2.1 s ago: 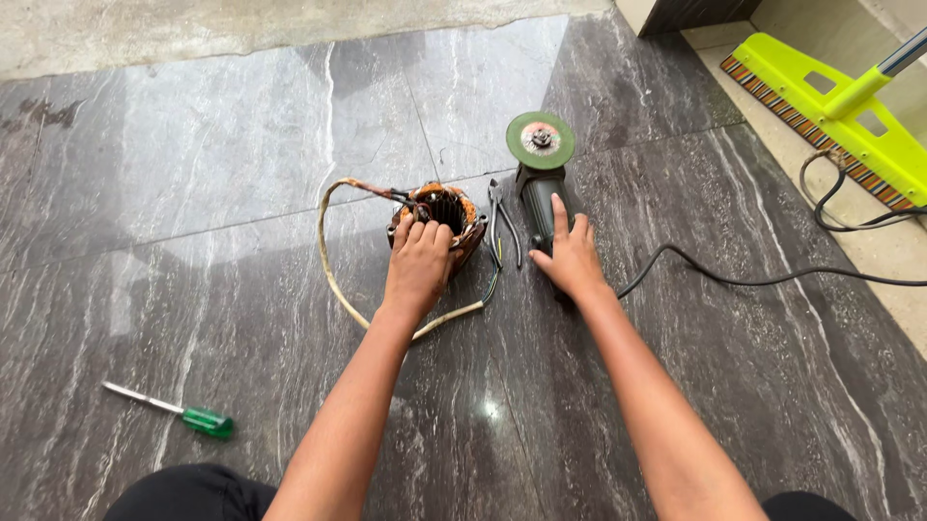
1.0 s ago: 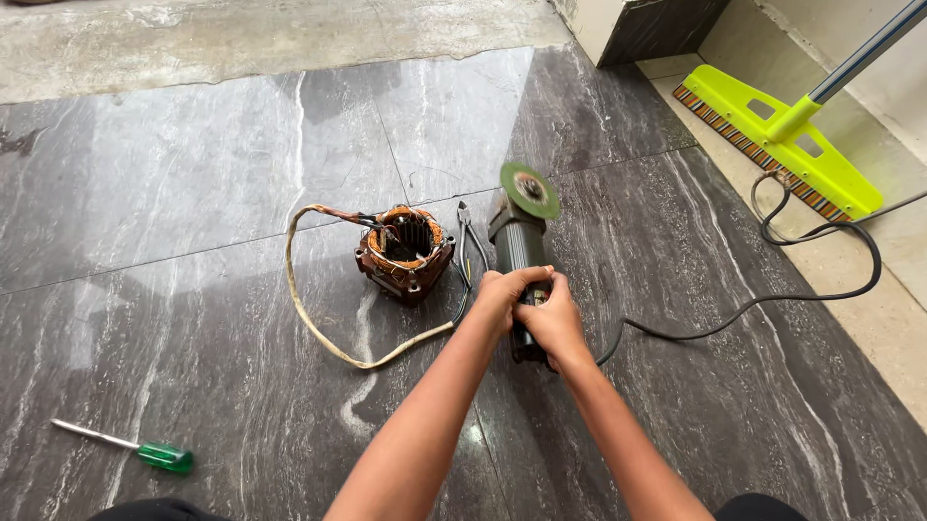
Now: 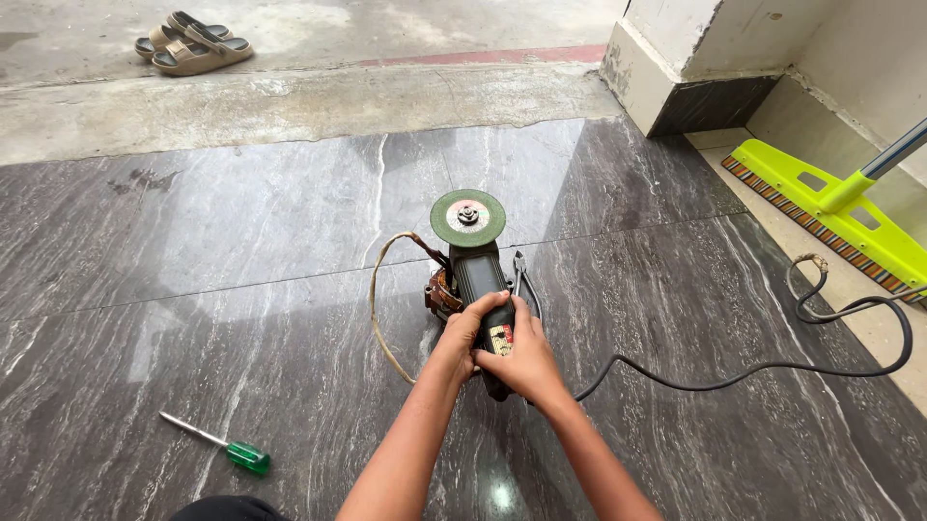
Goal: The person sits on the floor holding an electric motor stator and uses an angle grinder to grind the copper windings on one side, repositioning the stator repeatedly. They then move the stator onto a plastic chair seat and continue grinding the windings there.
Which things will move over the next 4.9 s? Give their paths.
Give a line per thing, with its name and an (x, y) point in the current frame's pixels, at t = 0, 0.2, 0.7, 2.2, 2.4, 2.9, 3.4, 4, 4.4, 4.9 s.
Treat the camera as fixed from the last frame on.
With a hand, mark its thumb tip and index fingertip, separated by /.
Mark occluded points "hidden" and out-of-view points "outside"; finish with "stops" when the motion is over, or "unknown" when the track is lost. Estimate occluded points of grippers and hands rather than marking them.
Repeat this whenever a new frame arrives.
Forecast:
angle grinder with green disc: (479, 282) (529, 293) (564, 277) (534, 239) (535, 235) (538, 228) (546, 226) (570, 248) (572, 265) (572, 273)
left hand: (501, 298)/(505, 310) (550, 302)/(551, 314) (572, 287)/(570, 297) (553, 251)/(548, 264) (553, 248)/(548, 260) (555, 238)/(548, 249) (567, 227)/(560, 243) (596, 245)/(592, 264) (600, 263)/(600, 279) (603, 271)/(604, 288)
right hand: (474, 356)/(516, 294) (557, 393)/(575, 320) (589, 396)/(604, 303) (558, 342)/(559, 276) (560, 336)/(559, 271) (562, 322)/(560, 262) (574, 234)/(568, 261) (602, 252)/(593, 283) (605, 267)/(600, 291) (607, 275)/(603, 302)

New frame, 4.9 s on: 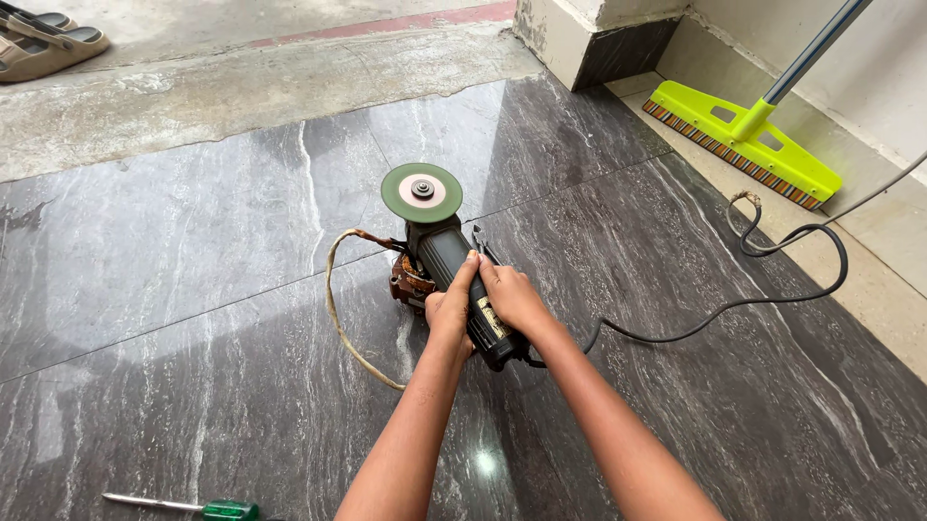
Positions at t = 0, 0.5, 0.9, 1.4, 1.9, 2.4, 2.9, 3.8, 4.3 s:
angle grinder with green disc: (448, 260) (437, 256) (423, 252) (422, 263) (457, 250) (565, 260) (571, 279) stops
motor stator with copper windings: (414, 281) (414, 281) (414, 281) (374, 275) (375, 268) (371, 271) (362, 273) (351, 274) (358, 295)
left hand: (472, 256)/(479, 271) (456, 255)/(469, 280) (425, 265)/(407, 292) (396, 309)/(386, 261) (394, 310)/(383, 268) (413, 321)/(397, 275) (392, 296)/(382, 287) (394, 289)/(377, 291) (339, 265)/(362, 275)
right hand: (484, 256)/(489, 282) (467, 255)/(455, 287) (443, 280)/(439, 298) (438, 294)/(426, 312) (459, 294)/(452, 295) (559, 290)/(547, 292) (562, 307)/(547, 313) (553, 301)/(539, 308) (554, 303)/(542, 308)

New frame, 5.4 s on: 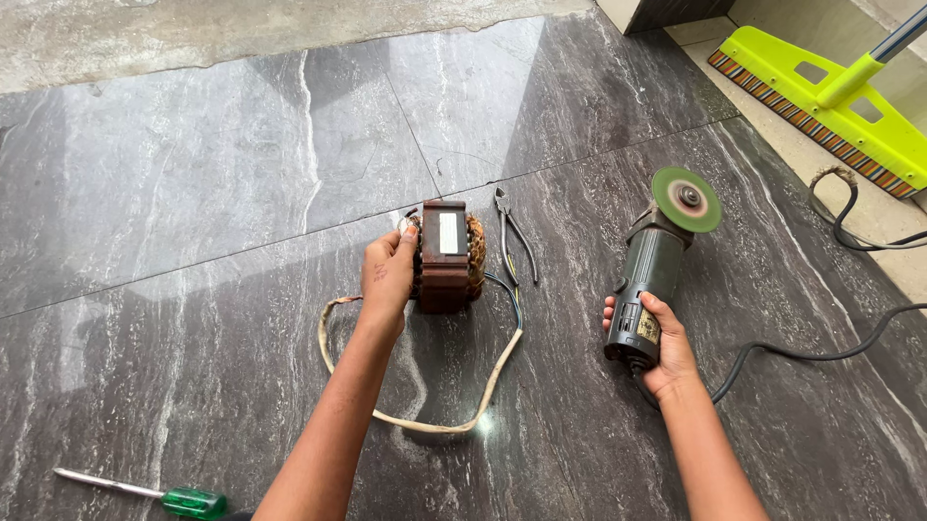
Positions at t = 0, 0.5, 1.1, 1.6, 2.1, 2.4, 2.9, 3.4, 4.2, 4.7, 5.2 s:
angle grinder with green disc: (655, 266) (651, 264) (638, 273) (640, 234) (670, 248) (633, 228) (644, 244) (646, 248) (652, 262) (594, 302) (557, 317)
left hand: (410, 228)/(425, 246) (413, 257)/(400, 251) (531, 287)/(520, 252) (604, 371)/(580, 322) (626, 397)/(615, 343) (606, 375)/(597, 322) (588, 388)/(611, 342) (583, 381)/(604, 337) (425, 266)/(435, 266) (411, 256)/(413, 261) (420, 265)/(418, 267)
right hand: (644, 294)/(622, 293) (640, 290)/(620, 290) (613, 318)/(601, 311) (594, 302)/(585, 274) (680, 299)/(631, 232) (633, 266)/(597, 218) (660, 276)/(603, 232) (660, 276)/(606, 233) (635, 298)/(598, 282) (562, 346)/(579, 313) (526, 367)/(546, 320)

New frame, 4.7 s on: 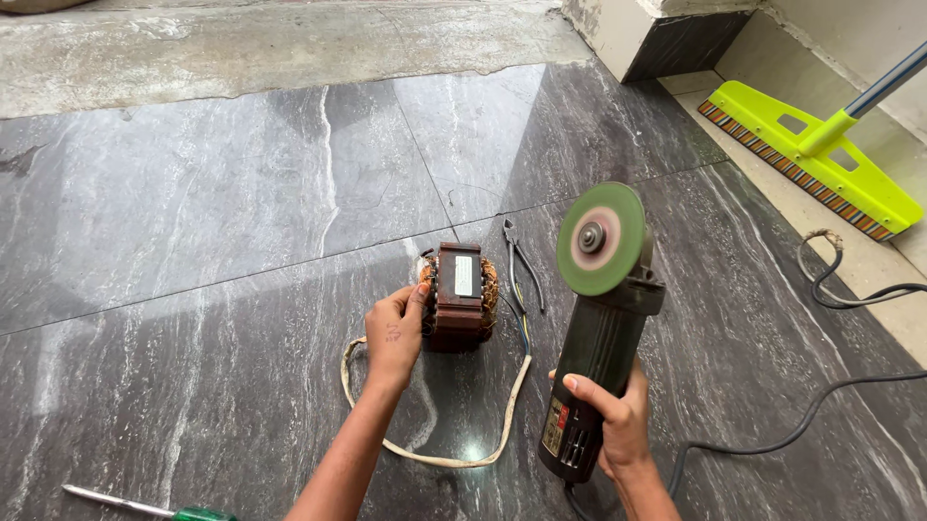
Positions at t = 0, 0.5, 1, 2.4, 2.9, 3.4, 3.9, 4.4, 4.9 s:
angle grinder with green disc: (601, 336) (565, 349) (559, 351) (553, 354) (554, 354) (555, 353) (571, 352) (564, 354) (561, 355)
right hand: (571, 378)/(586, 346) (536, 399)/(554, 352) (534, 402)/(550, 356) (529, 405)/(546, 356) (530, 403)/(546, 354) (530, 404)/(548, 355) (546, 403)/(563, 350) (540, 406)/(562, 347) (536, 407)/(557, 351)

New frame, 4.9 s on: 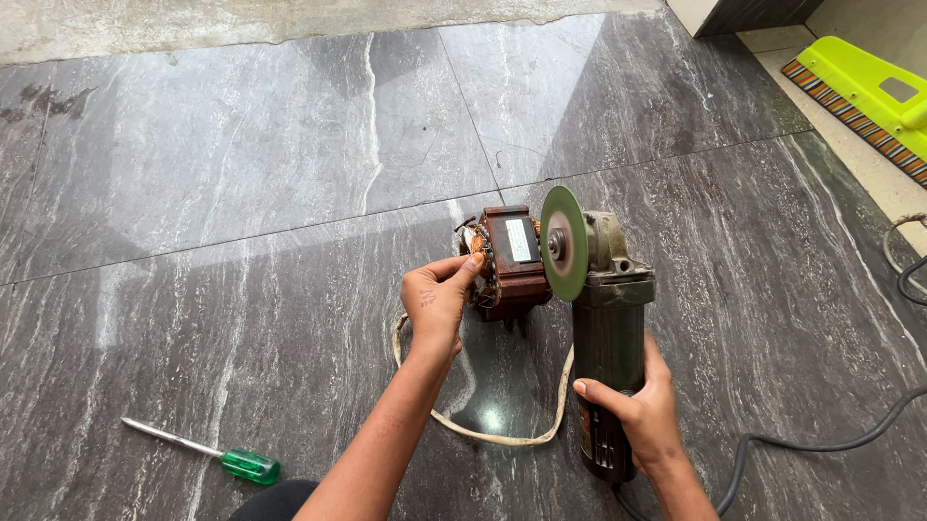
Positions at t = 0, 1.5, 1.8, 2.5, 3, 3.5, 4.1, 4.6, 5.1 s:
angle grinder with green disc: (608, 334) (611, 330) (612, 330) (611, 329) (610, 328) (608, 325) (605, 319) (597, 303) (597, 302)
left hand: (477, 257)/(476, 256) (481, 254)/(478, 253) (482, 254)/(479, 253) (483, 253)/(480, 253) (482, 253)/(479, 251) (480, 250)/(477, 248) (479, 247)/(475, 244) (475, 237)/(469, 235) (477, 233)/(470, 233)
right hand: (579, 384)/(604, 329) (583, 379)/(603, 333) (584, 379)/(605, 332) (583, 377)/(602, 331) (581, 376)/(601, 329) (579, 373)/(601, 325) (576, 366)/(598, 326) (567, 349)/(586, 303) (568, 347)/(587, 304)

